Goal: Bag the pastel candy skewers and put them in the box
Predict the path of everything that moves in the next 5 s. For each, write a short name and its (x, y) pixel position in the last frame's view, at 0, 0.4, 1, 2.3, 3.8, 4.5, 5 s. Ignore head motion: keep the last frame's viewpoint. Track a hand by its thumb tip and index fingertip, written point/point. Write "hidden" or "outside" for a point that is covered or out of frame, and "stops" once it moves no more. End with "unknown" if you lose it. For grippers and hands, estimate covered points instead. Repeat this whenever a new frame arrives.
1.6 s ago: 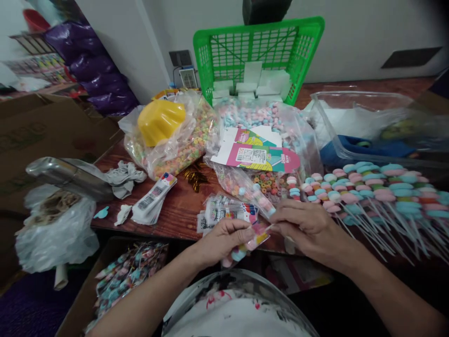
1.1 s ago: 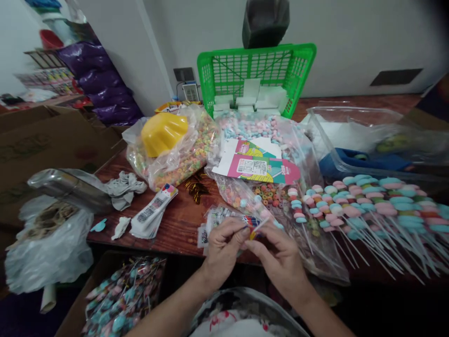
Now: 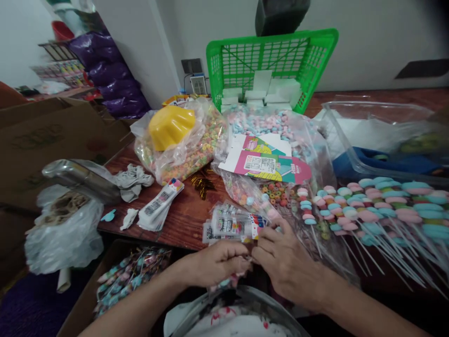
pastel candy skewer in clear wrapper: (230, 277) (217, 284) (184, 268) (217, 234) (187, 219) (208, 221) (228, 225)
gold twist tie: hidden hidden hidden hidden (217, 184) (208, 202) (229, 205)
left hand: (255, 267)/(246, 280) (246, 270)/(237, 280) (200, 243)/(200, 254) (222, 210)/(225, 210) (195, 199)/(196, 202) (215, 206)/(213, 214) (237, 212)/(234, 222)
right hand: (259, 256)/(258, 265) (253, 264)/(243, 268) (218, 179)/(219, 184) (233, 220)/(231, 222) (218, 187)/(219, 189) (221, 207)/(207, 203) (237, 216)/(239, 223)

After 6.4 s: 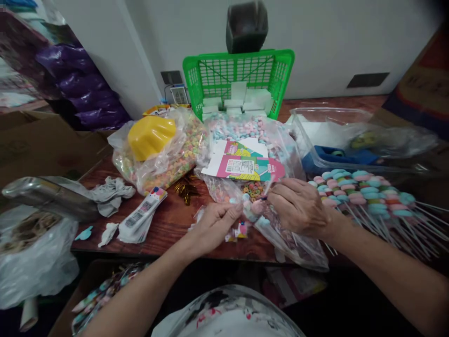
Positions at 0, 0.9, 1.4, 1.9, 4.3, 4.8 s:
pastel candy skewer in clear wrapper: (248, 209) (244, 224) (207, 237) (91, 334) hidden hidden
pink, blue and red candy skewer: (281, 203) (281, 203) (281, 203) (281, 203) (265, 225) (245, 226)
clear printed candy wrapper: hidden hidden hidden (219, 232) (225, 224) (218, 225)
left hand: (245, 207)/(247, 224) (222, 188)/(244, 212) (215, 236)/(221, 228) (121, 304)/(117, 316) (220, 225)/(224, 228) (223, 225)/(226, 229)
right hand: (273, 199)/(269, 204) (249, 220)/(242, 227) (218, 229)/(217, 238) (228, 274)/(224, 285) (308, 234)/(296, 234) (276, 229)/(266, 234)

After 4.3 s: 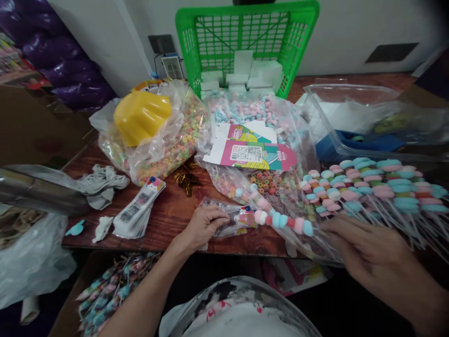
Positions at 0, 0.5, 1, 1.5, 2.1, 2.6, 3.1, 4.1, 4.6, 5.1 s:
pink, blue and red candy skewer: (283, 222) (256, 222) (259, 226) (267, 235) (272, 244) (268, 254) (244, 251) (232, 270) (227, 276) (203, 312)
clear printed candy wrapper: (234, 219) (226, 221) (230, 226) (243, 238) (251, 248) (268, 259) (243, 255) (232, 283) (225, 288) (194, 323)
left hand: (228, 219)/(231, 222) (232, 220)/(234, 224) (257, 244)/(254, 233) (272, 266)/(267, 247) (280, 275)/(275, 255) (297, 284)/(291, 258) (257, 240)/(259, 251) (235, 226)/(238, 208) (241, 252)/(241, 263) (235, 289)/(228, 300)
right hand: (339, 237)/(323, 235) (295, 227)/(283, 232) (308, 224)/(291, 228) (319, 229)/(304, 238) (324, 247)/(309, 250) (277, 250)/(274, 250) (259, 239)/(257, 240) (242, 243)/(243, 247) (241, 238)/(240, 244) unknown

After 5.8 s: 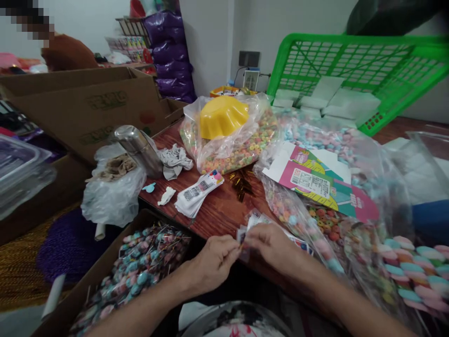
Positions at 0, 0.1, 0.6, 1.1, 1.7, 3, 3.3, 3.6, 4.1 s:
pink, blue and red candy skewer: (230, 256) (224, 250) (219, 251) (272, 266) (301, 300) (354, 335) (314, 255) (277, 264) (136, 295)
clear printed candy wrapper: (230, 256) (224, 250) (218, 254) (271, 268) (298, 300) (354, 335) (314, 255) (277, 264) (136, 295)
gold twist tie: hidden hidden (260, 208) (277, 242) (323, 280) hidden hidden (288, 253) hidden
left hand: (243, 250)/(234, 268) (234, 241)/(227, 259) (234, 230)/(235, 241) (288, 252)/(282, 265) (332, 299)/(323, 307) (337, 247)/(335, 254) (311, 250)/(312, 231) (287, 262)/(298, 260) (142, 291)/(148, 294)
right hand: (252, 232)/(255, 243) (250, 210)/(254, 218) (261, 212)/(256, 213) (295, 257)/(278, 242) (332, 299)/(329, 308) (328, 264)/(330, 275) (318, 253)/(314, 258) (294, 264)/(299, 275) (269, 311)/(256, 317)

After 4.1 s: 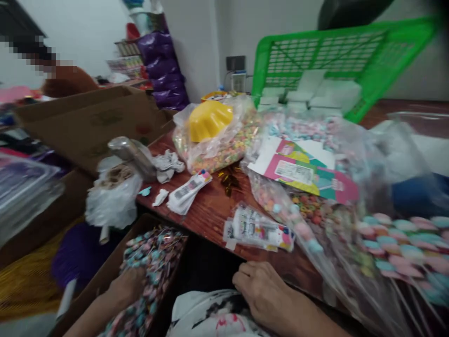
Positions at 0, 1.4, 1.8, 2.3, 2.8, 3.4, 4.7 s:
pink, blue and green candy skewer: hidden hidden hidden outside (323, 240) (307, 244) (297, 260)
clear printed candy wrapper: (262, 229) (262, 229) (263, 223) (264, 225) (262, 226) (259, 228) (267, 251)
left hand: (145, 280)/(151, 283) (264, 229)/(265, 234) (265, 225)/(267, 227) (264, 221)/(265, 222) (261, 221)/(263, 225) (263, 224)/(265, 227) (310, 299)/(304, 272)
right hand: (251, 289)/(240, 294) (354, 277)/(336, 275) outside/(440, 288) outside (398, 288)/(373, 268) (382, 287)/(352, 270) (378, 293)/(341, 274)

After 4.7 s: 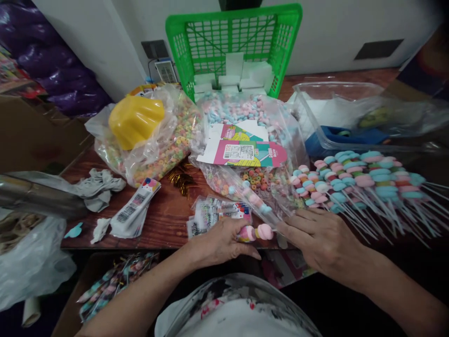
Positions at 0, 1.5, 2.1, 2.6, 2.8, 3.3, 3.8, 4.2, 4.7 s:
pink, blue and green candy skewer: (247, 233) (236, 224) (243, 247) (210, 293) (199, 286) (174, 269) (154, 255) (167, 232) (161, 237)
clear printed candy wrapper: (230, 235) (236, 224) (244, 251) (208, 294) (198, 287) (174, 271) (155, 257) (168, 234) (162, 240)
left hand: (262, 260)/(256, 240) (238, 211)/(244, 214) (248, 226)/(246, 239) (250, 272)/(239, 282) (227, 258)/(227, 263) (188, 245)/(183, 264) (159, 227)/(161, 235) (166, 209)/(168, 209) (162, 213)/(166, 214)
right hand: (297, 231)/(275, 229) (249, 220)/(245, 218) (255, 222)/(245, 219) (252, 252)/(247, 261) (240, 238)/(233, 247) (197, 233)/(200, 242) (190, 193)/(192, 185) (196, 185)/(197, 188) (191, 190)/(195, 191)

